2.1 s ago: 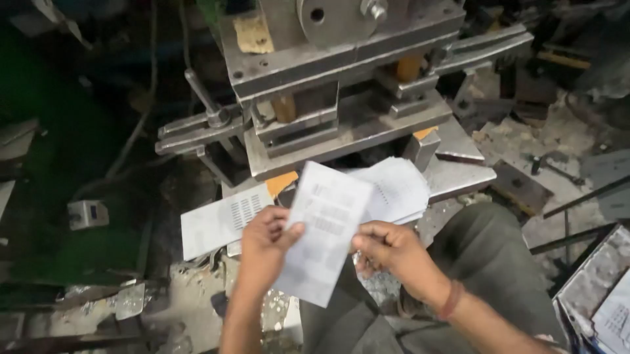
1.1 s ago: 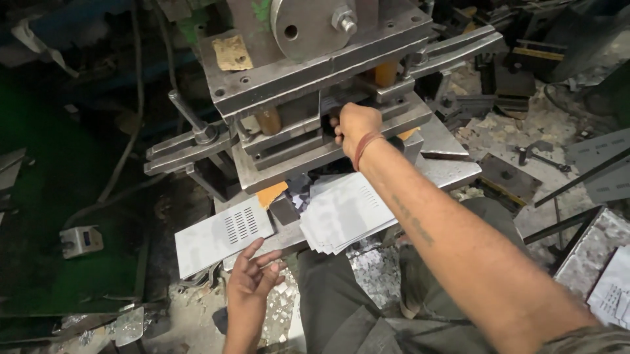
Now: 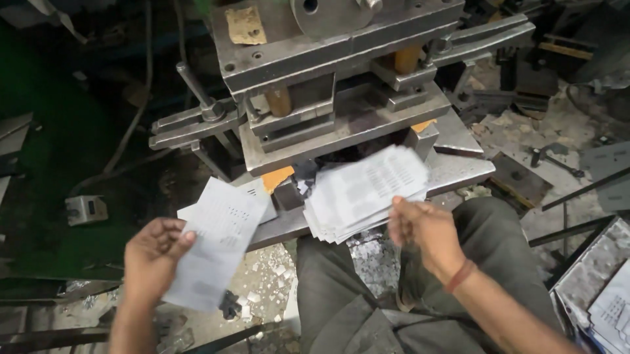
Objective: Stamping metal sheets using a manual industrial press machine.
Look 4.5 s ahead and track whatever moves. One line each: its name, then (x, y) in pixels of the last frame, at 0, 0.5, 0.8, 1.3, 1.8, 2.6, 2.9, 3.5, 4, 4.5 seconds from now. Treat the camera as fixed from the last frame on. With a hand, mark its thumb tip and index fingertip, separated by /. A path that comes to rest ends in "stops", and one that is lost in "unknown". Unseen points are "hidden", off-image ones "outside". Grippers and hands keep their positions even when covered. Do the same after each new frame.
slotted metal sheet: (367, 187) (353, 204) (353, 204) (353, 204) (353, 204) hidden hidden hidden hidden hidden
slotted metal sheet: (215, 244) (352, 158) (345, 96) (350, 89) (345, 93) (345, 200) stops
slotted metal sheet: (251, 195) (251, 195) (251, 195) (251, 195) (220, 213) (324, 237) (356, 130) (341, 88) (334, 92) (332, 97)
left hand: (190, 236)/(187, 230) (257, 220)/(245, 192) (264, 245)/(256, 217) (266, 255)/(260, 229) (235, 241)/(218, 191) (299, 226)/(297, 206) (256, 230)/(245, 204) (262, 267)/(255, 241) (251, 255)/(247, 233) (232, 243)/(215, 193)
right hand: (397, 202)/(393, 217) (391, 165)/(383, 172) (362, 104)/(354, 103) (358, 105)/(347, 102) (362, 99)/(353, 104) (348, 246)/(342, 246) (381, 138)/(377, 144) (357, 106)/(349, 101) (350, 108)/(337, 106) (357, 101)/(341, 104)

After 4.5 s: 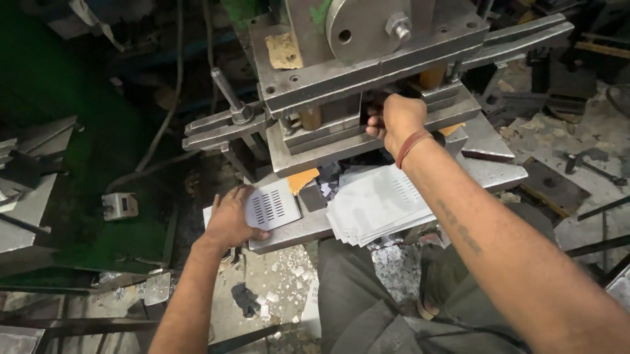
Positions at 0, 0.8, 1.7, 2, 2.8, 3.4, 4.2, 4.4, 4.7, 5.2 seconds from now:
slotted metal sheet: (377, 98) (404, 194) (404, 194) (404, 194) (404, 194) hidden hidden hidden hidden hidden
slotted metal sheet: (252, 210) (345, 237) (379, 88) (380, 91) (384, 140) (381, 202) stops
slotted metal sheet: hidden (256, 213) (256, 213) (256, 213) (254, 226) (385, 192) (379, 92) (379, 92) (383, 92) (376, 102)
left hand: (267, 239)/(252, 191) (325, 227)/(322, 215) (301, 247)/(294, 222) (284, 233)/(281, 211) (242, 226)/(236, 212) (318, 204)/(306, 173) (299, 246)/(290, 222) (305, 252)/(297, 228) (275, 232)/(268, 212) (269, 239)/(245, 195)
right hand: (396, 103)/(379, 107) (386, 255)/(379, 243) (395, 105)/(382, 101) (391, 105)/(379, 102) (420, 159)/(412, 158) (416, 202)/(405, 201) (396, 105)/(384, 103) (394, 104)/(383, 100) (389, 106)/(375, 109) (391, 101)/(376, 113)

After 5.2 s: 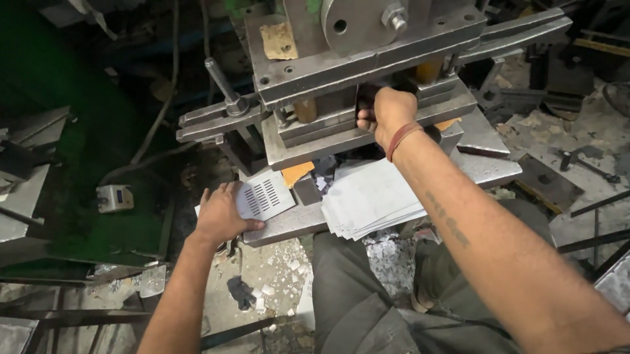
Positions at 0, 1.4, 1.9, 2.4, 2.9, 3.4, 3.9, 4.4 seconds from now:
slotted metal sheet: (373, 92) (379, 196) (379, 196) (379, 196) (379, 196) hidden hidden hidden
slotted metal sheet: (246, 202) (387, 83) (385, 80) (375, 94) (387, 148) (393, 182) stops
slotted metal sheet: hidden (250, 204) (250, 204) (251, 204) (245, 204) (300, 226) (386, 116) (380, 84)
left hand: (264, 230)/(240, 186) (294, 223)/(288, 196) (275, 223)/(270, 203) (267, 230)/(240, 191) (259, 224)/(228, 188) (278, 225)/(273, 214) (203, 226)/(171, 223) (229, 225)/(210, 212)
right hand: (389, 93)/(373, 105) (395, 98)/(388, 90) (388, 101)/(374, 99) (390, 100)/(379, 103) (417, 167)/(420, 176) (337, 250)/(328, 231) (409, 117)/(403, 121) (386, 100)/(376, 95)

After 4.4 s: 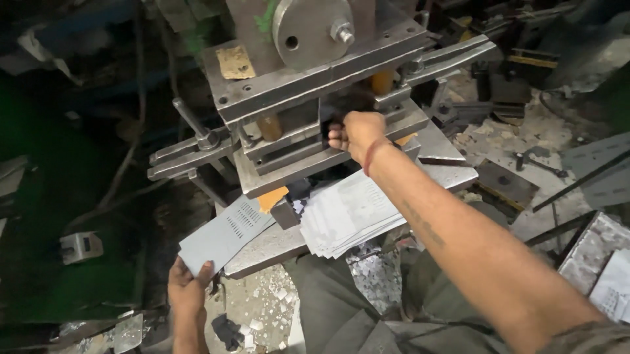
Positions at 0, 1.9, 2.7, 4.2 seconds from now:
slotted metal sheet: (340, 112) (361, 207) (350, 216) (350, 216)
slotted metal sheet: (223, 237) (166, 284) (342, 119) (335, 121)
left hand: (207, 267)/(185, 256) outside/(151, 327) (293, 194)/(297, 182) (197, 280)/(197, 280)
right hand: (348, 126)/(338, 123) (386, 213)/(387, 228) (347, 133)/(342, 132) (350, 129)/(336, 122)

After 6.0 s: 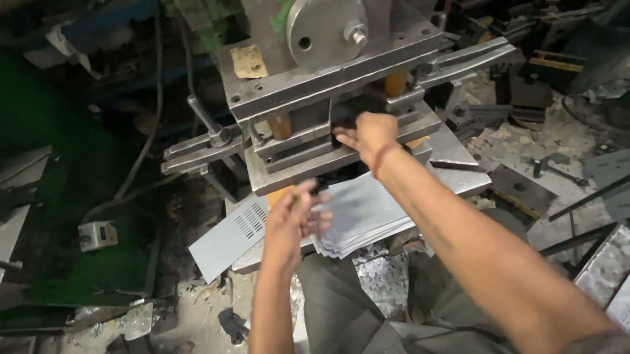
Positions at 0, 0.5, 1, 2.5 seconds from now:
slotted metal sheet: (351, 110) (342, 109) (337, 119) (375, 200)
slotted metal sheet: (231, 237) (231, 237) (226, 240) (312, 327)
left hand: (303, 191)/(310, 183) (288, 263)/(290, 247) (199, 279)/(199, 277) (305, 353)/(287, 333)
right hand: (357, 127)/(348, 119) (353, 124)/(342, 121) (347, 120)/(335, 119) (330, 325)/(324, 317)

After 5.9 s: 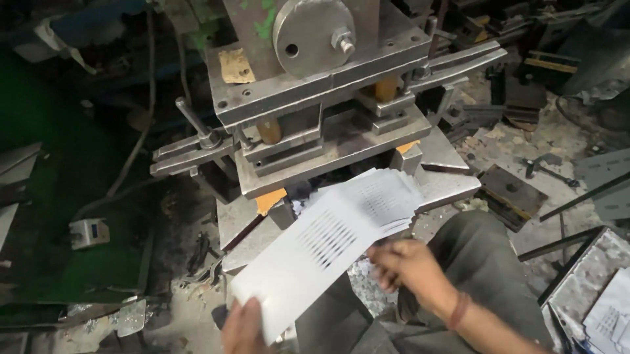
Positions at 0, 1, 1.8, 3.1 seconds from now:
slotted metal sheet: (305, 262) (342, 110) (339, 115) (367, 201)
left hand: (265, 292)/(269, 274) (293, 285)/(300, 269) (306, 311)/(312, 297) (307, 255)/(298, 242)
right hand: (372, 254)/(368, 258) (350, 125)/(338, 121) (346, 127)/(332, 126) (400, 222)/(398, 229)

